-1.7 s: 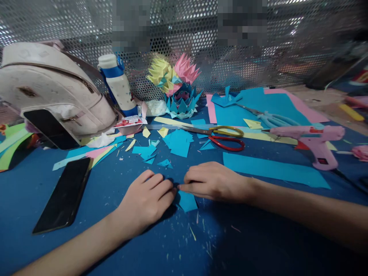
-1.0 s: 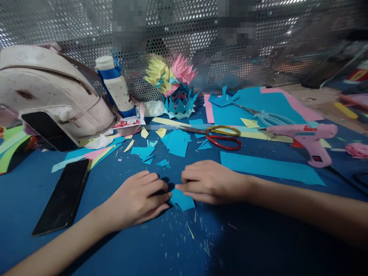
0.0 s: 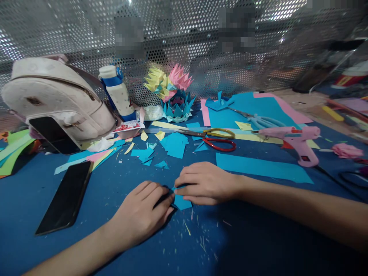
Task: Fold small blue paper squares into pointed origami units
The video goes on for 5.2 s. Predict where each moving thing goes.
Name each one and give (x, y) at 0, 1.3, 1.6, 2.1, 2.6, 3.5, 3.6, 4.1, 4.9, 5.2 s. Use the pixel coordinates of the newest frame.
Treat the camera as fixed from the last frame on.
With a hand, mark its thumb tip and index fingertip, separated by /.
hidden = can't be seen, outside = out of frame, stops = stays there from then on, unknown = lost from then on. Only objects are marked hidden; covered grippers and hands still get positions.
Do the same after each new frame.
left hand: (174, 205)/(177, 196) (171, 212)/(180, 202) (170, 214)/(180, 205) (169, 214)/(181, 203) (169, 206)/(180, 196) (171, 207)/(179, 193) (171, 208)/(178, 193) (168, 208)/(179, 194) (169, 208)/(178, 196) (169, 209)/(178, 197)
right hand: (184, 199)/(181, 194) (186, 194)/(185, 195) (181, 186)/(182, 184) (179, 185)/(186, 184) (181, 181)/(182, 183) (180, 185)/(182, 185) (181, 186)/(183, 186) (183, 186)/(182, 186) (180, 186)/(183, 184) (181, 183)/(180, 185)

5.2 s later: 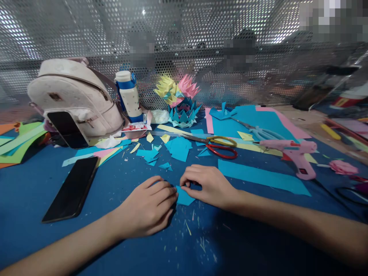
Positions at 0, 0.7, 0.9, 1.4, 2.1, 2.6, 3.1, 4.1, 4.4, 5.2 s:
right hand: (184, 185)/(183, 187) (185, 187)/(184, 186) (185, 185)/(185, 187) (185, 184)/(185, 186) (188, 191)/(192, 189) (183, 185)/(186, 183) (185, 186)/(186, 186) (194, 194)/(195, 197) (194, 198)/(188, 191) (193, 183)/(188, 181)

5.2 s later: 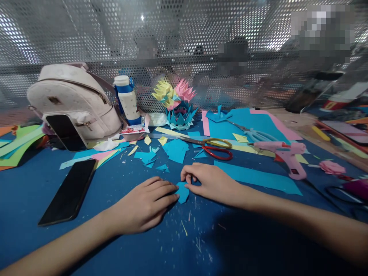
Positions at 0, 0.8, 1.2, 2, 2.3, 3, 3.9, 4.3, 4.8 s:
right hand: (189, 184)/(184, 182) (184, 183)/(188, 185) (184, 184)/(188, 186) (189, 186)/(192, 189) (185, 179)/(186, 182) (184, 182)/(185, 181) (195, 188)/(189, 192) (186, 187)/(186, 186) (187, 182)/(186, 185)

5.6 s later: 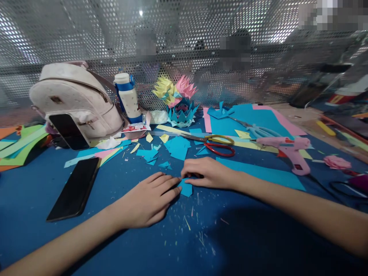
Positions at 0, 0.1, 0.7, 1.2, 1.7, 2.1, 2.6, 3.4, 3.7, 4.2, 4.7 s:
left hand: (169, 203)/(183, 191) (169, 203)/(183, 191) (169, 204)/(184, 191) (170, 203)/(186, 192) (169, 203)/(186, 192) (169, 202)/(185, 191) (169, 205)/(186, 194) (170, 204)/(184, 194) (178, 199)/(188, 188) (182, 202)/(187, 188) (182, 202)/(189, 187)
right hand: (187, 181)/(185, 179) (187, 182)/(185, 181) (193, 185)/(198, 186) (195, 182)/(200, 185) (191, 179)/(190, 178) (188, 181)/(189, 179) (188, 179)/(190, 179) (188, 186)/(190, 183) (189, 182)/(192, 183) stops

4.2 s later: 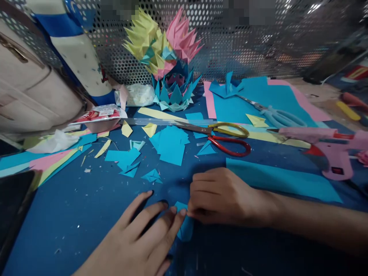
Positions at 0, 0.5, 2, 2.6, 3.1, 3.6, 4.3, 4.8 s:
small folded blue paper: (184, 222) (184, 223) (187, 231) (186, 219) (182, 213) (184, 213) (185, 220) (185, 215)
left hand: (179, 250)/(185, 218) (178, 251)/(188, 217) (164, 257)/(182, 240) (167, 269)/(187, 240) (166, 272)/(189, 242) outside/(194, 238) outside/(192, 234) outside/(192, 231)
right hand: (187, 211)/(196, 211) (188, 214)/(197, 211) (203, 248)/(192, 233) (201, 229)/(202, 225) (197, 203)/(191, 202) (199, 205)/(193, 209) (201, 237)/(197, 231) (197, 225)/(198, 222)

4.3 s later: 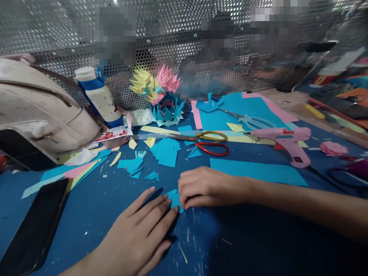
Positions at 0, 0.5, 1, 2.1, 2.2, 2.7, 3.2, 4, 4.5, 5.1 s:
right hand: (185, 208)/(185, 208) (185, 205)/(186, 204) (186, 200)/(184, 201) (182, 190)/(182, 196) (184, 193)/(182, 196) (184, 201)/(185, 201) (189, 200)/(186, 201) (189, 207)/(182, 210) (191, 209)/(183, 208) (188, 195)/(181, 192)

